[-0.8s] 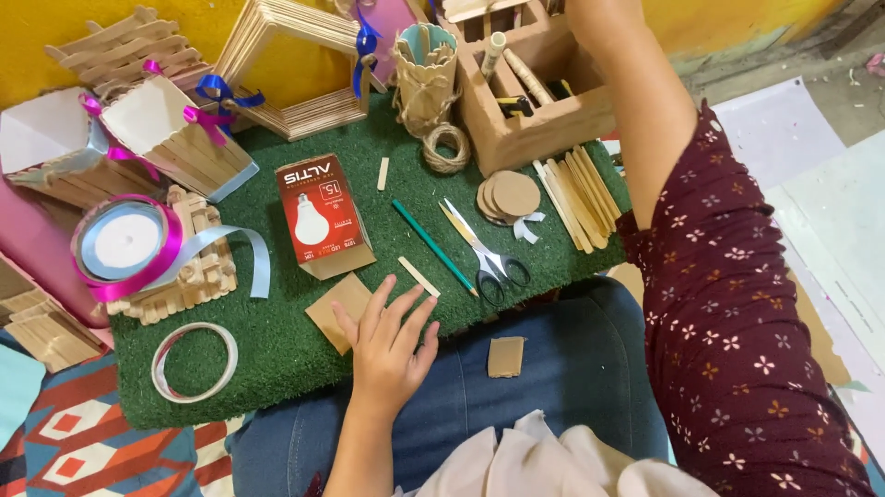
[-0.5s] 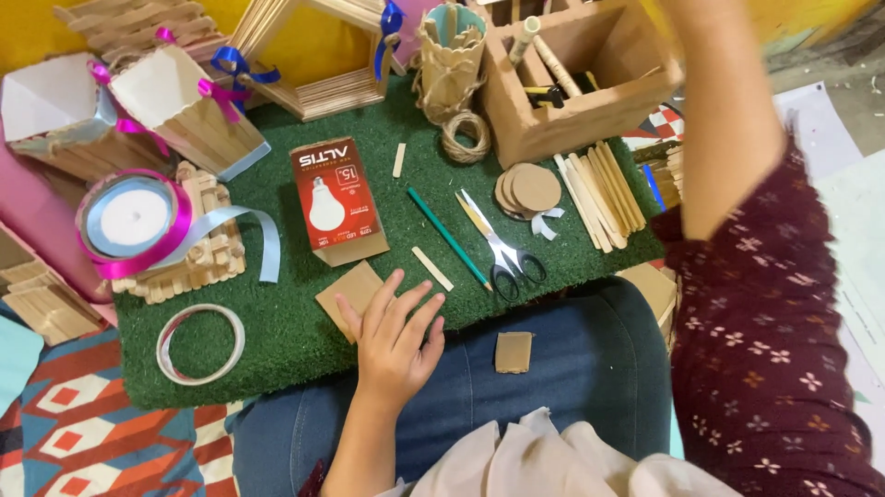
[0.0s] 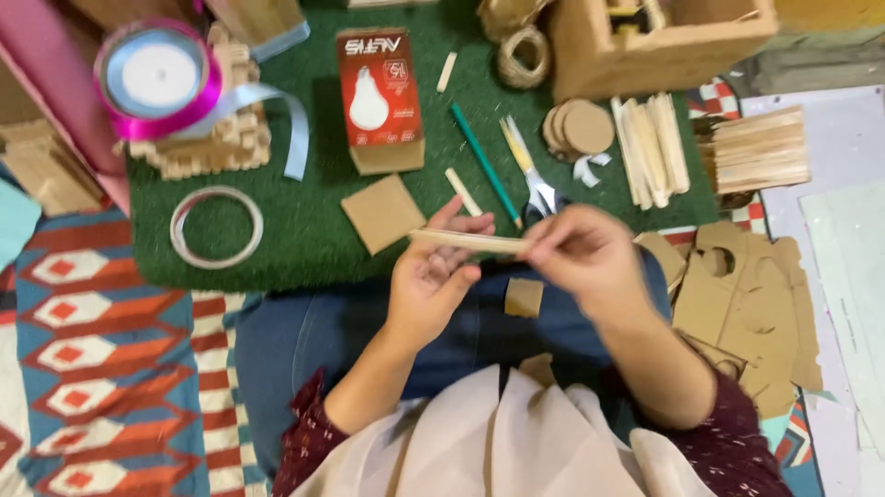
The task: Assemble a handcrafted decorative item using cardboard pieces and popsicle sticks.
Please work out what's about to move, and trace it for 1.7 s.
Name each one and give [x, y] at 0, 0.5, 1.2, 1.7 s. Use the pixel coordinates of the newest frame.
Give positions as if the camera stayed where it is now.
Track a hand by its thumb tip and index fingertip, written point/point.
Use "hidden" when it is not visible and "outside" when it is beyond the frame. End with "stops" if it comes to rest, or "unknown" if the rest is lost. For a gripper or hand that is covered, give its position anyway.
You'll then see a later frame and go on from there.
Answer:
long wooden popsicle stick: [470, 242] [446, 249] [467, 253] [467, 259]
short cut popsicle stick piece: [463, 192] [467, 191] [462, 231] [459, 237]
left hand: [475, 262]/[456, 209] [455, 246]/[444, 212] [454, 240]/[469, 208] [453, 239]/[472, 218]
right hand: [528, 251]/[547, 245] [481, 212]/[475, 197] [469, 246]/[469, 229] [465, 253]/[467, 241]

